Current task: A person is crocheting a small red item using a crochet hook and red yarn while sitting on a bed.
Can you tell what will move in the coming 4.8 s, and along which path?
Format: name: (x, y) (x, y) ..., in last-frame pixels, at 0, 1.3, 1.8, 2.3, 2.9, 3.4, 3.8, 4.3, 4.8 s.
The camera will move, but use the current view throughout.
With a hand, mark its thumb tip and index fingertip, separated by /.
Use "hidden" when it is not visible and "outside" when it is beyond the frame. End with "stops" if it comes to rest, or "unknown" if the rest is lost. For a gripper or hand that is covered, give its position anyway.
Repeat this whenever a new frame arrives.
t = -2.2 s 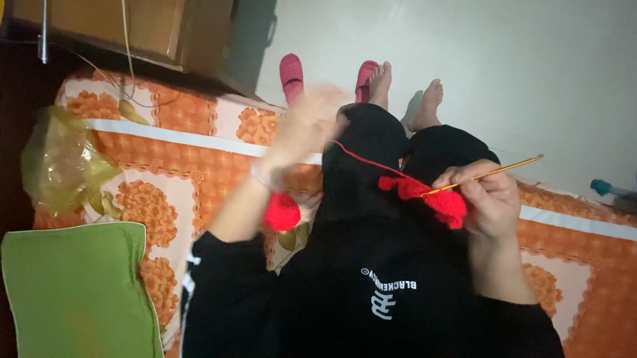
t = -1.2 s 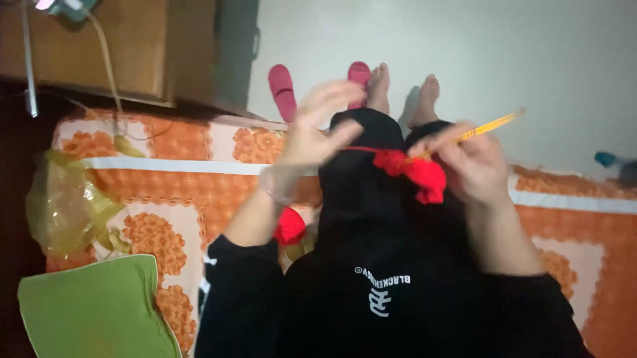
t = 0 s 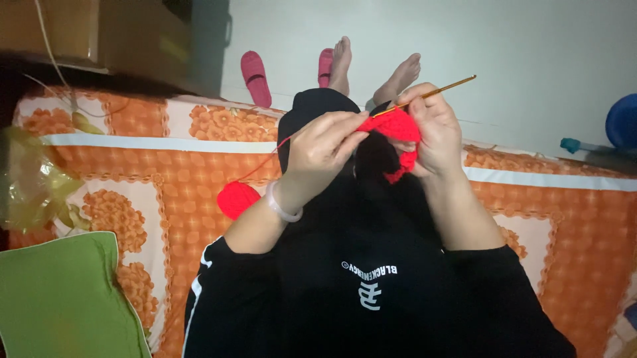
gold crochet hook: (423, 96) (426, 133) (450, 122) (447, 134) (447, 139) (442, 141) (431, 143) (441, 145) (446, 131)
small red crocheted piece: (397, 130) (390, 165) (414, 161) (396, 158) (399, 163) (392, 156) (377, 152) (385, 154) (388, 150)
left hand: (366, 130)/(368, 116) (319, 114)/(285, 56) (306, 132)/(352, 177) (387, 164)/(375, 99) (387, 160)/(355, 90) (386, 157)/(359, 92) (383, 150)/(362, 94) (379, 148)/(365, 96) (377, 137)/(371, 92)
right hand: (415, 100)/(402, 103) (406, 144)/(395, 148) (430, 134)/(421, 139) (426, 137)/(413, 136) (426, 141)/(416, 145) (416, 140)/(405, 137) (398, 141)/(399, 137) (412, 137)/(411, 137) (422, 132)/(420, 131)

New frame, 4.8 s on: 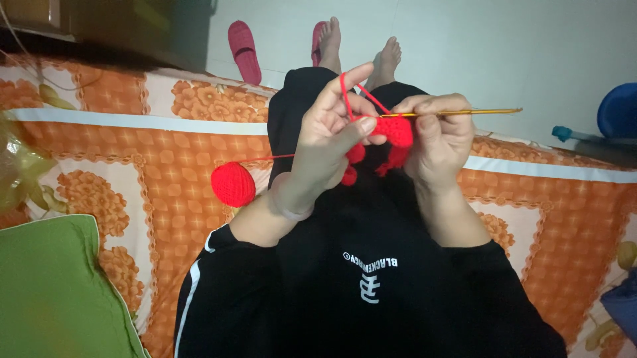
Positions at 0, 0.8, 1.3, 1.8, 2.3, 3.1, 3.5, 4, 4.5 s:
gold crochet hook: (450, 113) (472, 110) (462, 151) (438, 165) (408, 163) (435, 156) (458, 134) (437, 118) (457, 133)
small red crocheted piece: (386, 134) (384, 141) (374, 136) (384, 148) (375, 138) (364, 124) (361, 123) (374, 132) (378, 134)
left hand: (374, 120)/(368, 68) (374, 123)/(368, 71) (374, 128)/(358, 78) (372, 126)/(364, 73) (376, 129)/(347, 73) (372, 123)/(357, 83) (371, 121)/(358, 78) (381, 134)/(367, 79) (391, 136)/(381, 90)
right hand: (424, 114)/(422, 112) (434, 120)/(429, 115) (423, 134)/(414, 133) (433, 160)/(404, 146) (389, 138)/(390, 137) (420, 139)/(393, 136) (424, 125)/(416, 128) (417, 120)/(411, 117) (424, 127)/(420, 123)

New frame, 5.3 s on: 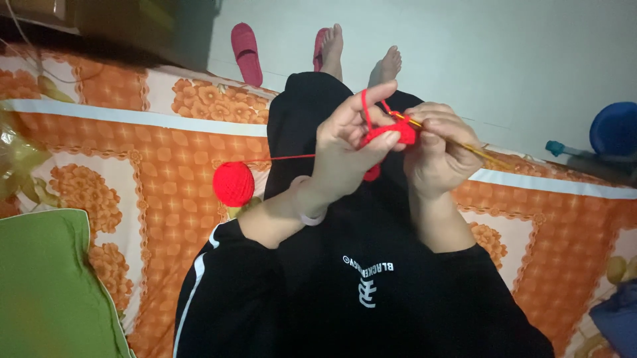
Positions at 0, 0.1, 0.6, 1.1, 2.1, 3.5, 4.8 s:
gold crochet hook: (450, 140) (462, 140) (468, 153) (485, 134) (452, 122) (475, 103) (454, 117)
small red crocheted piece: (389, 136) (388, 136) (374, 135) (374, 144) (390, 136) (423, 132) (405, 143)
left hand: (401, 137)/(390, 86) (395, 141)/(386, 89) (389, 134)/(385, 85) (386, 145)/(399, 101) (394, 132)/(395, 97) (368, 146)/(385, 106) (401, 146)/(355, 63)
right hand: (424, 132)/(425, 126) (430, 133)/(427, 129) (426, 131)/(420, 136) (437, 128)/(428, 135) (432, 118)/(425, 121) (454, 105)/(447, 108) (435, 116)/(428, 116)

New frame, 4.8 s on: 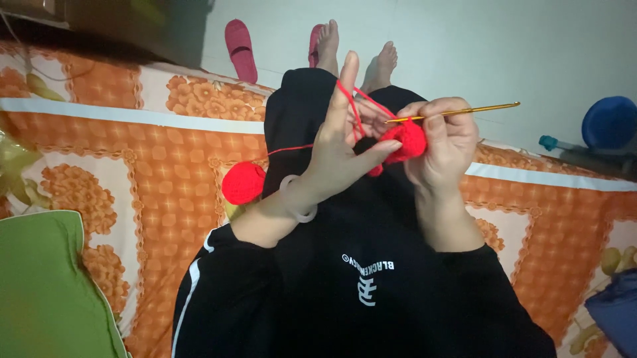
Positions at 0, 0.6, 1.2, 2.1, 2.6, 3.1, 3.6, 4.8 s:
gold crochet hook: (452, 113) (446, 112) (465, 115) (449, 152) (453, 110) (466, 141) (446, 165) (404, 160)
small red crocheted piece: (403, 140) (388, 141) (387, 137) (384, 138) (385, 136) (376, 136) (381, 140) (371, 140)
left hand: (400, 144)/(352, 60) (381, 132)/(357, 55) (375, 127)/(346, 58) (375, 128)/(340, 65) (375, 128)/(344, 62) (376, 127)/(345, 66) (380, 127)/(343, 63) (376, 133)/(326, 71)
right hand: (433, 113)/(426, 113) (423, 113)/(417, 116) (437, 118)/(429, 117) (422, 138)/(414, 138) (434, 116)/(428, 115) (431, 130)/(421, 129) (416, 144)/(411, 142) (392, 145)/(390, 139)

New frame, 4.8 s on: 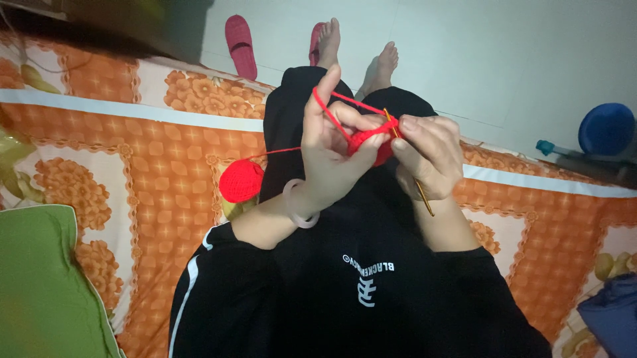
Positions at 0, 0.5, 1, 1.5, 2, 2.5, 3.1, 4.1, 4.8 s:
gold crochet hook: (409, 162) (430, 167) (428, 153) (431, 158) (432, 163) (451, 146) (438, 127) (432, 158) (453, 149)
small red crocheted piece: (376, 141) (376, 140) (390, 140) (381, 137) (371, 135) (370, 139) (383, 138) (385, 127) (379, 138)
left hand: (382, 135)/(333, 70) (383, 134)/(337, 72) (390, 131)/(344, 63) (384, 132)/(337, 55) (375, 128)/(332, 52) (376, 132)/(348, 59) (393, 136)/(369, 67) (389, 131)/(350, 75) (389, 135)/(359, 63)
right hand: (397, 147)/(395, 141) (407, 145)/(404, 139) (415, 134)/(416, 128) (412, 142)/(407, 137) (412, 150)/(404, 146) (429, 138)/(423, 137) (424, 126)/(420, 123) (411, 138)/(414, 131) (426, 135)/(424, 136)

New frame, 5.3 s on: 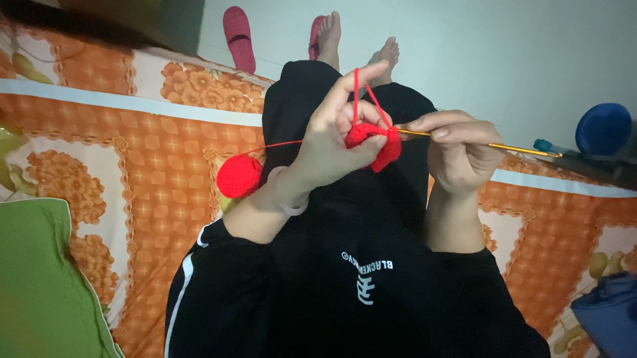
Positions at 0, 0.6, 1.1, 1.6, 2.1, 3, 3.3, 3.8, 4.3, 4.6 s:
gold crochet hook: (476, 143) (476, 151) (481, 118) (438, 122) (461, 119) (464, 115) (461, 117) (472, 113) (473, 139) (465, 151)
small red crocheted piece: (376, 143) (370, 140) (362, 155) (379, 131) (391, 137) (381, 133) (382, 131) (380, 133) (379, 125) (381, 123)
left hand: (386, 135)/(381, 67) (387, 137)/(390, 77) (386, 150)/(412, 102) (398, 130)/(383, 70) (388, 131)/(382, 81) (383, 126)/(376, 77) (386, 129)/(378, 78) (381, 124)/(379, 82) (381, 128)/(374, 80) (384, 129)/(374, 80)
right hand: (447, 136)/(436, 136) (440, 140)/(424, 141) (444, 127)/(433, 128) (426, 124)/(419, 118) (440, 116)/(431, 117) (451, 115)/(441, 117) (448, 117)/(438, 120) (455, 114)/(443, 116) (446, 130)/(431, 129) (434, 133)/(419, 136)

